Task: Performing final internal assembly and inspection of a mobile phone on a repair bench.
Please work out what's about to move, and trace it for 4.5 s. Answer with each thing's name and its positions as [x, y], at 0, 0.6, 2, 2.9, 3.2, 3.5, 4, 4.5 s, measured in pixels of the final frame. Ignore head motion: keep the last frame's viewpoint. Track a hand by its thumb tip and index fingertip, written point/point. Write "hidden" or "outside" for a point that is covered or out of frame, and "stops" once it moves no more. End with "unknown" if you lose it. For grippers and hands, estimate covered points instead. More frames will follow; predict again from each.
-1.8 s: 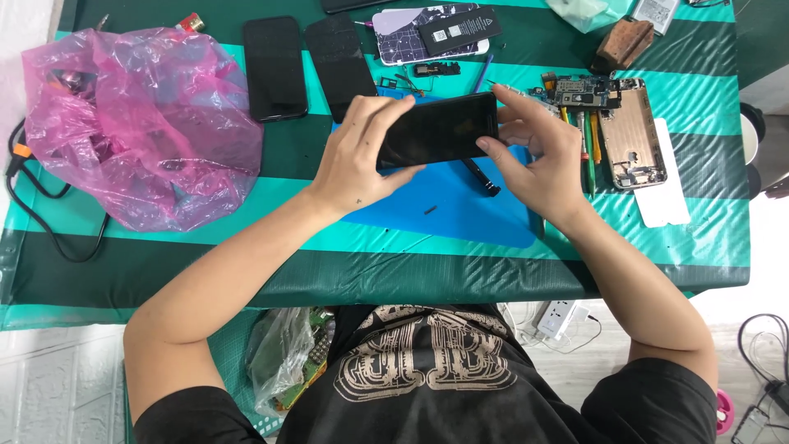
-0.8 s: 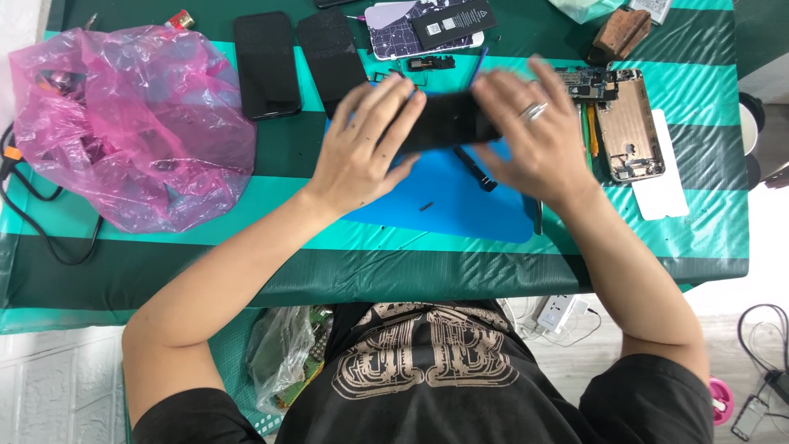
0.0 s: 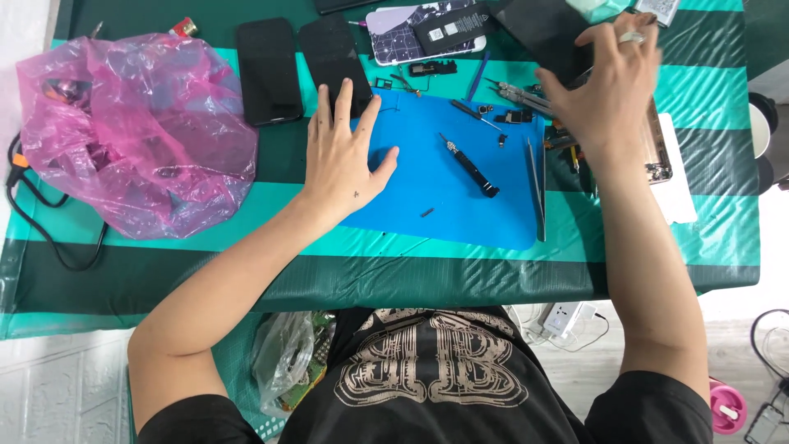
black smartphone: [546, 33] [592, 52] stops
gold phone rear housing: [658, 148] [658, 148] [658, 148] [658, 148] [658, 148] [782, 152] outside [459, 196]
phone logic board: hidden hidden [585, 102] [612, 104] stops
left hand: [395, 148]/[377, 97] [395, 150]/[372, 111] [382, 135]/[353, 93] [392, 125]/[385, 95] [411, 128]/[408, 104] [423, 148]/[421, 123] [411, 148]/[409, 122] [421, 177]/[430, 131]
right hand: [540, 67]/[586, 44] [534, 80]/[566, 60] [602, 118]/[639, 99] [622, 130]/[658, 93] [674, 121]/[695, 89] [696, 109]/[689, 78] [718, 77]/[699, 49] [485, 155]/[477, 120]

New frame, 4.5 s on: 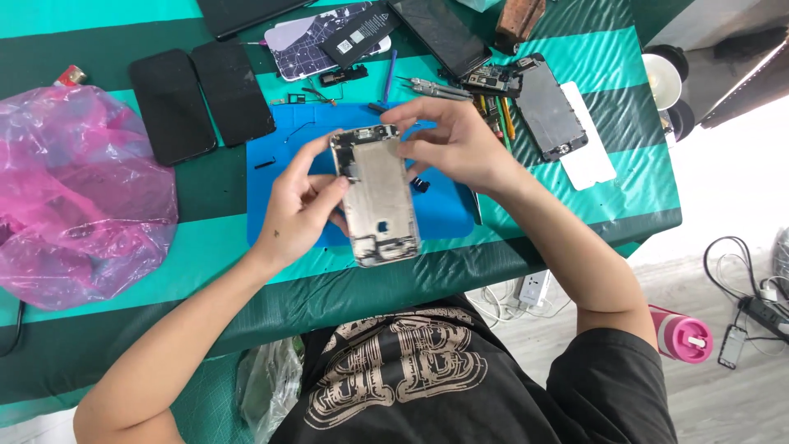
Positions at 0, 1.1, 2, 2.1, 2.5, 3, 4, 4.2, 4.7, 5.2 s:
gold phone rear housing: [376, 195] [346, 180] [349, 181] [349, 181] [350, 181] [349, 182] [327, 173] [316, 170] [317, 170] [294, 146]
cracked phone screen assembly: [546, 109] [546, 109] [544, 113] [544, 113] [535, 111] [575, 90] [605, 62] [601, 48] [460, 74] [359, 141]
left hand: [343, 182]/[342, 135] [322, 163]/[310, 126] [325, 164]/[311, 128] [324, 164]/[310, 128] [325, 164]/[311, 127] [325, 164]/[309, 128] [299, 159]/[280, 109] [282, 157]/[271, 111] [278, 160]/[263, 110] [343, 183]/[344, 171]
right hand: [399, 149]/[384, 117] [525, 107]/[556, 47] [525, 99]/[553, 45] [529, 96]/[553, 47] [506, 101]/[550, 58] [572, 68]/[577, 70] [650, 51]/[634, 30] [637, 38]/[630, 33] [490, 60]/[490, 42] [398, 132]/[399, 109]

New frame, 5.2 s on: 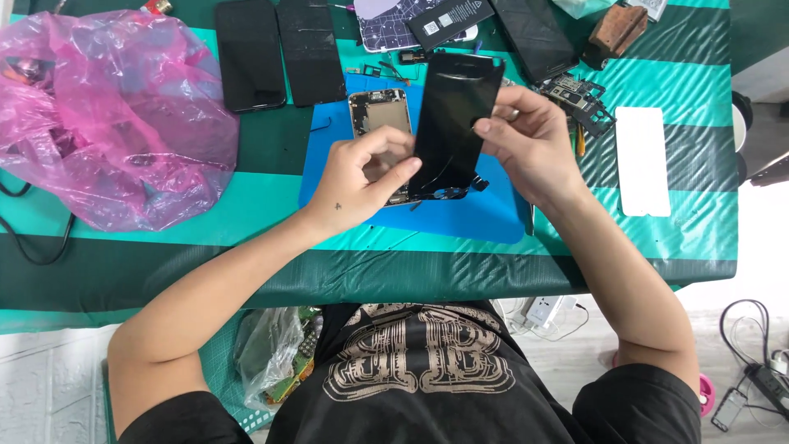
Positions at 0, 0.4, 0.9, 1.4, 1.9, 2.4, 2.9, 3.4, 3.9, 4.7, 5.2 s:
cracked phone screen assembly: [454, 126] [385, 83] [410, 106] [453, 140] [438, 134] [445, 124] [440, 120] [440, 120] [431, 156] [434, 165] [435, 167]
black precision screwdriver: [478, 183] [478, 183] [543, 99] [482, 163] [475, 145] [510, 158] [470, 165] [522, 149] [501, 130] [514, 131] [519, 120]
left hand: [418, 164]/[420, 153] [363, 113]/[360, 119] [379, 126]/[381, 125] [418, 163]/[422, 158] [407, 155]/[411, 150] [404, 148]/[407, 148] [399, 149]/[403, 147] [399, 150]/[405, 147] [395, 143]/[415, 139] [422, 217]/[417, 121] [422, 217]/[418, 122]
right hand: [480, 125]/[490, 101] [466, 162]/[477, 141] [537, 101]/[541, 95] [480, 180]/[490, 167] [463, 149]/[471, 135] [518, 188]/[533, 167] [459, 181]/[468, 170] [533, 164]/[543, 148] [487, 126]/[495, 114] [531, 128]/[534, 129] [534, 111]/[534, 114]

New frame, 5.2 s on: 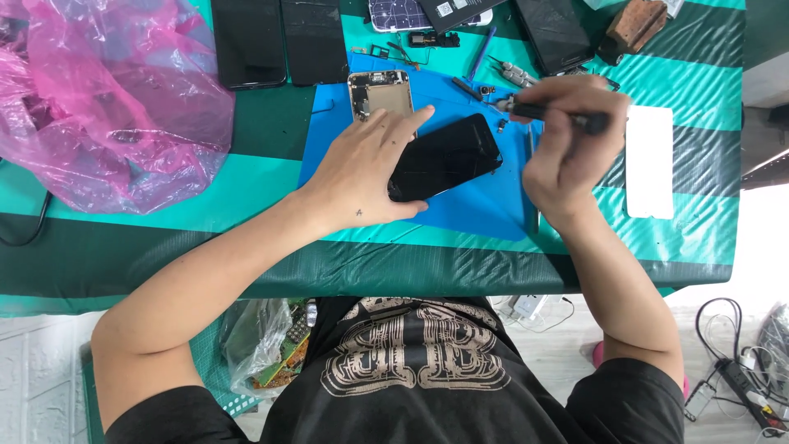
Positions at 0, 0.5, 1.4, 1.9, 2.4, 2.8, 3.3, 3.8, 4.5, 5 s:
cracked phone screen assembly: [444, 158] [444, 160] [443, 159] [439, 162] [440, 162] [440, 163] [447, 155] [459, 142] [459, 139] [461, 153]
black precision screwdriver: [549, 115] [541, 120] [520, 119] [477, 125] [479, 123] [476, 123] [581, 88] [536, 112] hidden hidden
left hand: [427, 209]/[429, 109] [419, 206]/[428, 108] [419, 208]/[428, 106] [419, 206]/[428, 103] [417, 205]/[426, 104] [419, 208]/[426, 105] [429, 197]/[438, 110] [437, 182]/[428, 149] [439, 182]/[419, 147] [441, 186]/[426, 154]
right hand: [560, 105]/[561, 108] [538, 112]/[538, 115] [494, 113]/[498, 113] [446, 132]/[455, 133] [448, 126]/[451, 123] [445, 127]/[447, 129] [572, 71]/[557, 77] [529, 108]/[522, 79] [467, 154]/[519, 59] [460, 181]/[487, 103]

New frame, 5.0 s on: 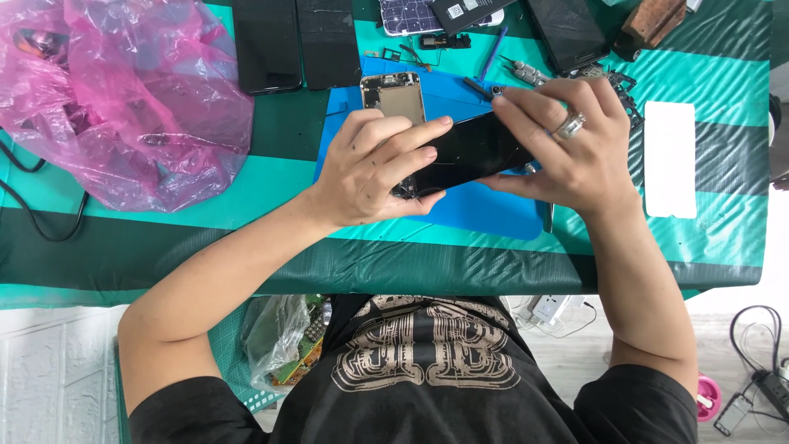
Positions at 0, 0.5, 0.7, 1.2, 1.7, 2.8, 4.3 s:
cracked phone screen assembly: [469, 150] [468, 144] [467, 145] [470, 144] [454, 156] [461, 120] [465, 128]
left hand: [450, 184]/[433, 152] [445, 183]/[434, 119] [439, 178]/[436, 126] [440, 170]/[435, 130] [435, 152]/[423, 134] [442, 146]/[399, 83] [418, 140]/[403, 139]
right hand: [468, 178]/[494, 101] [467, 181]/[485, 109] [465, 180]/[488, 106] [464, 181]/[481, 119] [492, 175]/[471, 141] [498, 144]/[500, 109] [552, 112]/[503, 97]

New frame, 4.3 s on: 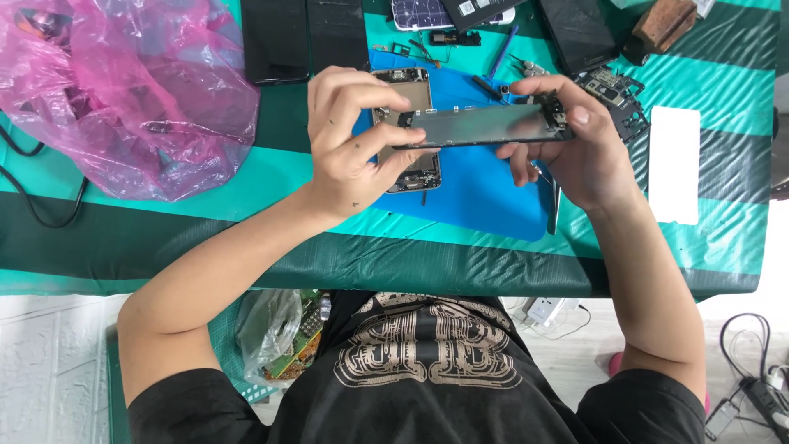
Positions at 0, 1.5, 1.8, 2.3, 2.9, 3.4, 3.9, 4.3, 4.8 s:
cracked phone screen assembly: [478, 126] [491, 105] [488, 123] [467, 157] [455, 168] [452, 167] [455, 160] [451, 157] [443, 139]
left hand: [432, 136]/[416, 134] [448, 162]/[416, 156] [454, 182]/[420, 166] [426, 143]/[436, 103] [427, 149]/[421, 169] [425, 147]/[421, 166] [434, 144]/[425, 146] [428, 144]/[424, 148] [408, 119]/[404, 124]
right hand: [568, 112]/[516, 96] [534, 106]/[552, 98] [524, 114]/[539, 122] [503, 146]/[510, 150] [491, 160]/[496, 166] [493, 160]/[496, 165] [491, 154]/[494, 160] [489, 151]/[486, 149] [475, 162]/[471, 144]

